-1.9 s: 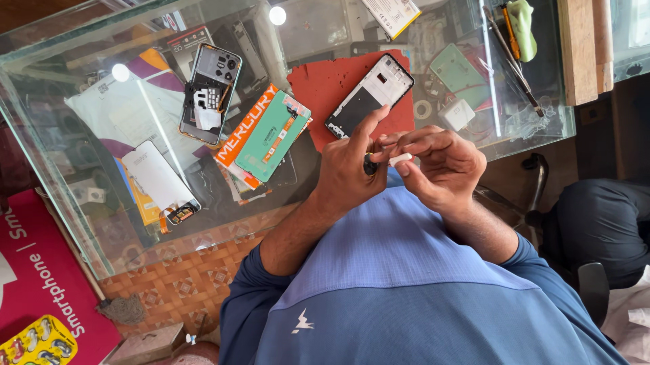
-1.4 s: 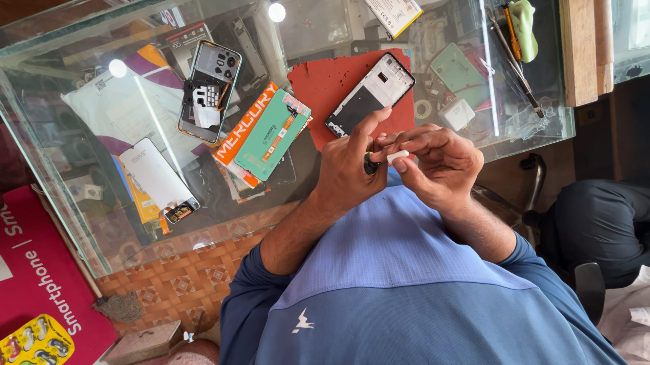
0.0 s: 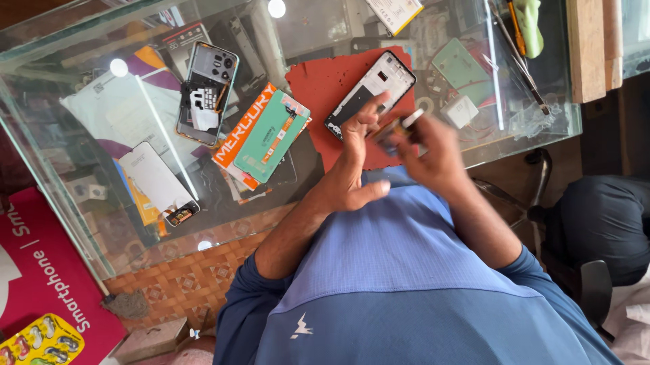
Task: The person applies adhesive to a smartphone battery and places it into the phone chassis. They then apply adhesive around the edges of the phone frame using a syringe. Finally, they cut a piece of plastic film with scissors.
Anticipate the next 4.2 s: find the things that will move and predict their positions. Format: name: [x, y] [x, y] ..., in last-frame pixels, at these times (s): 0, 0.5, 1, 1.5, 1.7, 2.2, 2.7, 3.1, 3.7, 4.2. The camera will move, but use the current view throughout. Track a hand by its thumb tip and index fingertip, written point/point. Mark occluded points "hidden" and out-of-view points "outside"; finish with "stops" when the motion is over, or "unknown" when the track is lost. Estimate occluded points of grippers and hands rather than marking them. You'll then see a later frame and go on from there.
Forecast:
glue tube with white cap: [394, 131] [492, 72] [506, 72] stops
replacement phone screen with green backing: [272, 137] [280, 129] [319, 152] [360, 162] [381, 114] [463, 64] [446, 83] [463, 89] [536, 77] [531, 118]
phone chassis frame: [370, 93] [370, 93] [370, 93] [370, 93] [370, 93] [370, 93] [368, 102] [362, 100] [373, 103] [370, 121]
left hand: [389, 174]/[373, 113] [296, 155]/[250, 112] [315, 176]/[289, 128] [339, 180]/[353, 136] [328, 162]/[286, 111] [315, 161]/[303, 135] [305, 139]/[306, 118] [322, 146]/[303, 92] [356, 142]/[325, 86] [336, 150]/[311, 82]
right hand: [398, 133]/[402, 110] [498, 53]/[529, 31] [365, 150]/[358, 122] [376, 167]/[367, 156] [404, 152]/[397, 131] [444, 104]/[440, 63] [438, 125]/[425, 86] [445, 128]/[447, 85] [531, 137]/[537, 60] [504, 179]/[514, 91]

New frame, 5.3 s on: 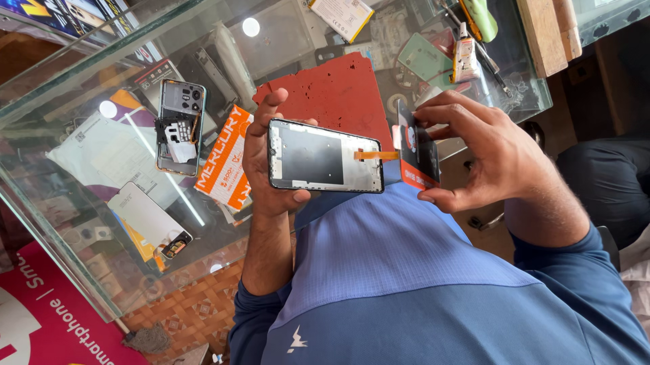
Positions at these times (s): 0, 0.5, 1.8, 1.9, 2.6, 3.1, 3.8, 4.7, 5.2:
replacement phone screen with green backing: [416, 147] [406, 154] [373, 166] [373, 168] [376, 178] [380, 184] [357, 163] [336, 145] [339, 141]
phone chassis frame: [326, 157] [325, 161] [330, 167] [329, 169] [330, 181] [331, 189] [350, 175] [333, 157] [338, 150]
left hand: [309, 192]/[277, 107] [316, 198]/[282, 112] [364, 207]/[334, 124] [363, 209]/[333, 126] [366, 223]/[339, 131] [366, 232]/[344, 140] [303, 175]/[319, 96] [282, 144]/[313, 93] [279, 132]/[316, 95]
right hand: [421, 198]/[419, 115] [411, 196]/[404, 118] [383, 203]/[371, 129] [382, 205]/[372, 129] [384, 213]/[367, 161] [386, 214]/[367, 168] [460, 210]/[387, 115] [386, 184]/[396, 170] [386, 185]/[399, 140]

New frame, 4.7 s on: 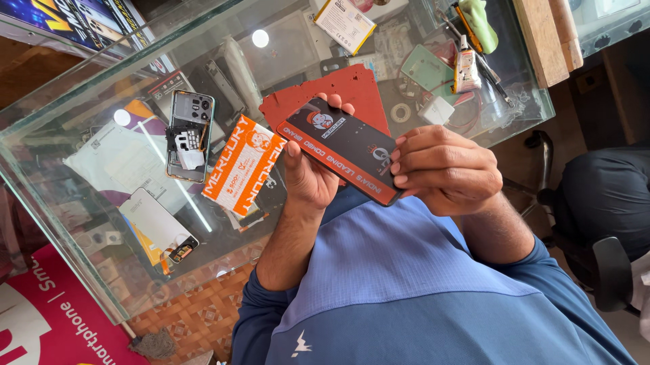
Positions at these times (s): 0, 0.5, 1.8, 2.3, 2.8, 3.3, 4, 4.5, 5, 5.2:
phone chassis frame: [340, 160] [344, 155] [348, 125] [376, 134] [355, 136] [348, 132] [344, 131] [346, 130] [347, 129] [330, 135]
orange and white Mercury packet: [244, 166] [244, 166] [244, 166] [235, 165] [226, 170] [221, 163] stops
left hand: [291, 149]/[322, 101] [288, 137]/[325, 103] [278, 165]/[288, 149] [322, 163]/[285, 117] [274, 147]/[261, 123] [330, 163]/[314, 126] [333, 164]/[316, 134] [333, 161]/[318, 138] [329, 159]/[318, 139] [317, 165]/[303, 151]
right hand: [392, 187]/[401, 174] [392, 189]/[405, 145] [390, 112]/[387, 107] [416, 115]/[414, 107] [398, 115]/[395, 107] [387, 116]/[384, 104] [381, 120]/[391, 94] [371, 121]/[383, 121] [387, 116]/[395, 109] [369, 121]/[368, 110]

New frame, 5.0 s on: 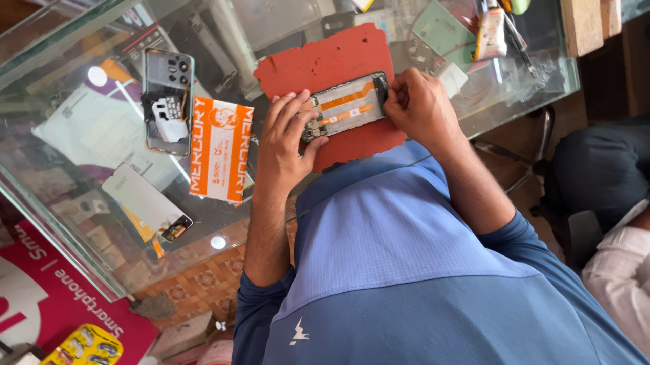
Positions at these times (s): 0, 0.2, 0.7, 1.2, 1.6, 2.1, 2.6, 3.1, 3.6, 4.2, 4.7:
phone chassis frame: [344, 105] [326, 113] [319, 104] [313, 106] [315, 108] [314, 108] [313, 108] [315, 106] [315, 103] [318, 105] [322, 105]
left hand: [324, 139]/[312, 117] [311, 145]/[296, 130] [310, 134]/[292, 115] [308, 138]/[294, 122] [310, 139]/[294, 122] [309, 139]/[294, 121] [294, 122]/[287, 107] [300, 122]/[290, 97] stops
right hand: [389, 92]/[398, 85] [369, 98]/[369, 86] [318, 138]/[310, 118] [314, 122]/[316, 114] [320, 132]/[309, 119] [324, 129]/[309, 114] [327, 130]/[311, 122] [327, 132]/[313, 125] [323, 132]/[312, 124] [324, 134]/[313, 125] [336, 132]/[317, 116]

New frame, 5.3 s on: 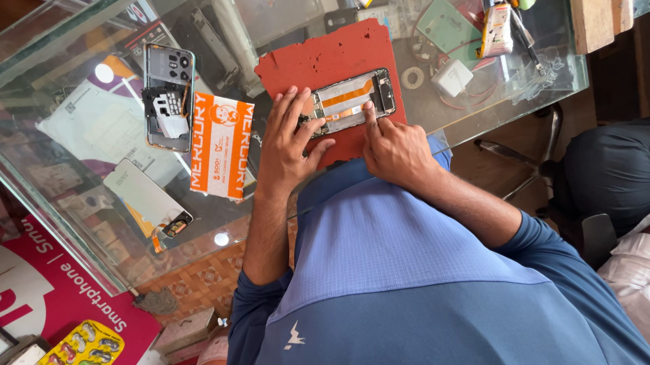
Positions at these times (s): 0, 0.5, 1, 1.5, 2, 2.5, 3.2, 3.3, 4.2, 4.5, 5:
phone chassis frame: [347, 102] [348, 103] [348, 103] [347, 103] [345, 108] [344, 107] [336, 95] [334, 95] [329, 93] stops
white and yellow phone battery: [364, 3] [364, 3] [364, 3] [364, 3] [364, 3] outside stops
left hand: [337, 141]/[321, 122] [329, 137]/[320, 123] [324, 135]/[318, 124] [327, 133]/[320, 120] [327, 137]/[318, 126] [325, 137]/[318, 123] [319, 129]/[309, 117] [317, 129]/[306, 117] [317, 130]/[301, 115] [315, 128]/[298, 111] [315, 128]/[300, 108]
right hand: [370, 137]/[369, 103] [352, 150]/[343, 113] [339, 143]/[332, 116] [356, 138]/[352, 105] [380, 45]/[387, 17] [367, 14]/outside [404, 152]/[398, 146] [429, 168]/[424, 165] [442, 59]/[474, 27] [450, 57]/[490, 24] [446, 52]/[465, 36]

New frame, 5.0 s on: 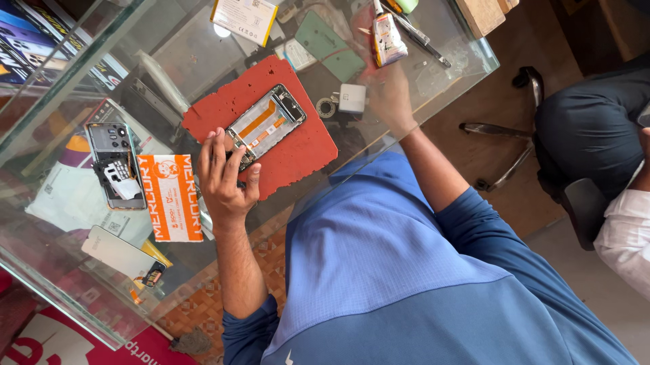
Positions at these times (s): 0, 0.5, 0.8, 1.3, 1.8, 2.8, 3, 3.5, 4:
phone chassis frame: [263, 125] [261, 125] [261, 125] [255, 128] [259, 138] stops
clear plastic film: hidden hidden hidden [437, 94] [387, 147] [313, 149] [316, 138] [328, 142] [327, 142]
left hand: [258, 162]/[242, 147] [257, 161]/[241, 147] [258, 161]/[241, 146] [262, 157]/[225, 134] [361, 176]/[352, 130] [320, 150]/[317, 141] [325, 142]/[321, 132] [337, 145]/[335, 137] [337, 144]/[332, 130]
right hand: [360, 62]/[372, 44] [352, 76]/[355, 44] [362, 57]/[363, 44] [430, 78]/[426, 75] [417, 146]/[409, 137] unknown

